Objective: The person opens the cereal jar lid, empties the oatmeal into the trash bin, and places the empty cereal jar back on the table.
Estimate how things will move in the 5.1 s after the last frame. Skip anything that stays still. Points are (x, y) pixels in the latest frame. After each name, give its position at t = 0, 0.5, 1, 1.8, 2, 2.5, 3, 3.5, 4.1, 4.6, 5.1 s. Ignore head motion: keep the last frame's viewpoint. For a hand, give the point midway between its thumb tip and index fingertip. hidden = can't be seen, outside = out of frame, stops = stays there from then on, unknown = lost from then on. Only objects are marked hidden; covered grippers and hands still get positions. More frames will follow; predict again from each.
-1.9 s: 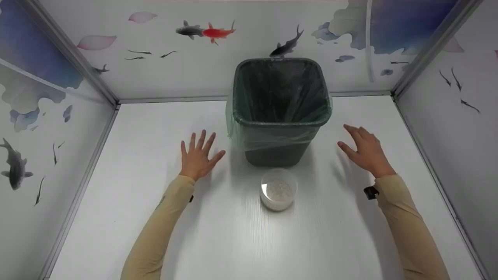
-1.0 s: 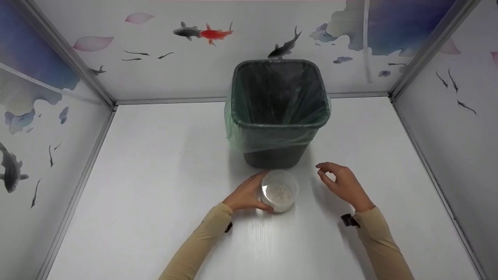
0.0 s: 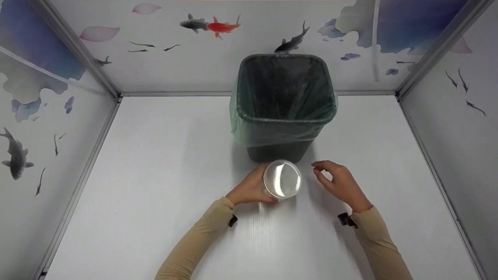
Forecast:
clear plastic cereal jar: (278, 184) (279, 177) (274, 177) (269, 186) (268, 186) (264, 204) (262, 197) (267, 195) (270, 193) (260, 196) (255, 190)
round translucent jar lid: (282, 179) (288, 172) (289, 174) (289, 184) (289, 184) (286, 201) (284, 194) (290, 193) (289, 191) (284, 196) (297, 189)
left hand: (280, 183) (282, 177) (285, 176) (286, 185) (285, 185) (282, 200) (279, 195) (278, 193) (280, 192) (272, 195) (259, 190)
right hand: (316, 170) (300, 169) (287, 174) (285, 185) (285, 185) (282, 211) (284, 206) (291, 189) (282, 191) (284, 203) (293, 196)

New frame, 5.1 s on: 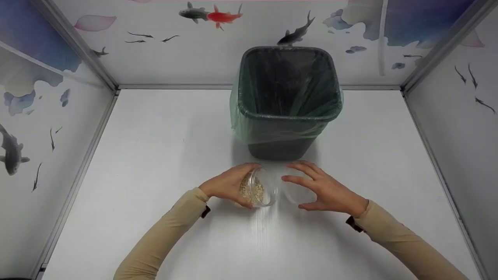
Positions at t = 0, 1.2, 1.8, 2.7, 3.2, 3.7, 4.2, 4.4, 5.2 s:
clear plastic cereal jar: (256, 187) (236, 178) (240, 181) (244, 187) (244, 191) (239, 190) (233, 175) (227, 166) (207, 114)
round translucent jar lid: (300, 187) (343, 163) stops
left hand: (261, 187) (239, 179) (243, 182) (246, 188) (246, 191) (242, 190) (236, 176) (230, 168) (210, 117)
right hand: (295, 194) (338, 166) (340, 166) (350, 119) (345, 83) (337, 85) stops

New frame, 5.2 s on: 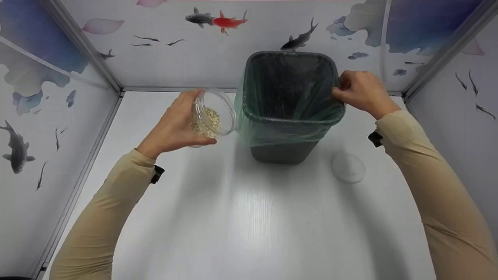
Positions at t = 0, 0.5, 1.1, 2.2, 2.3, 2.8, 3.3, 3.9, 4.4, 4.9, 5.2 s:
clear plastic cereal jar: (212, 117) (217, 93) (223, 76) (240, 65) (241, 65) (247, 65) (257, 68) (272, 68) (279, 71) stops
left hand: (215, 119) (220, 95) (228, 78) (246, 67) (247, 67) (256, 66) (268, 67) (278, 67) (283, 64) stops

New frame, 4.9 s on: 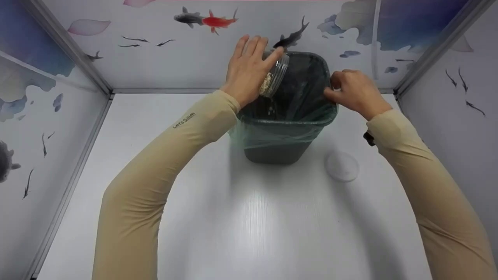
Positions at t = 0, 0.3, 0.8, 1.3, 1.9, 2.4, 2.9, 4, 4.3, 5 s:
left hand: (273, 64) (274, 63) (273, 64) (274, 66) (277, 68) (275, 67) (274, 68) (273, 70) (276, 73) (279, 72)

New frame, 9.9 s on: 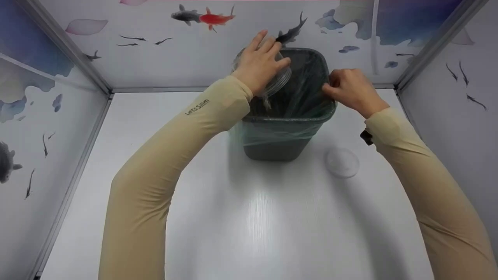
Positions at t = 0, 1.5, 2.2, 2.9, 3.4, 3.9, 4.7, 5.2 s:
clear plastic cereal jar: (265, 68) (267, 61) (268, 62) (266, 68) (274, 58) (271, 74) (236, 58) (209, 62)
left hand: (278, 73) (285, 68) (284, 78) (277, 70) (288, 67) (278, 77) (241, 58) (211, 66)
right hand: (332, 89) (332, 89) (332, 89) (331, 89) (331, 89) (331, 89) (338, 84) (339, 109)

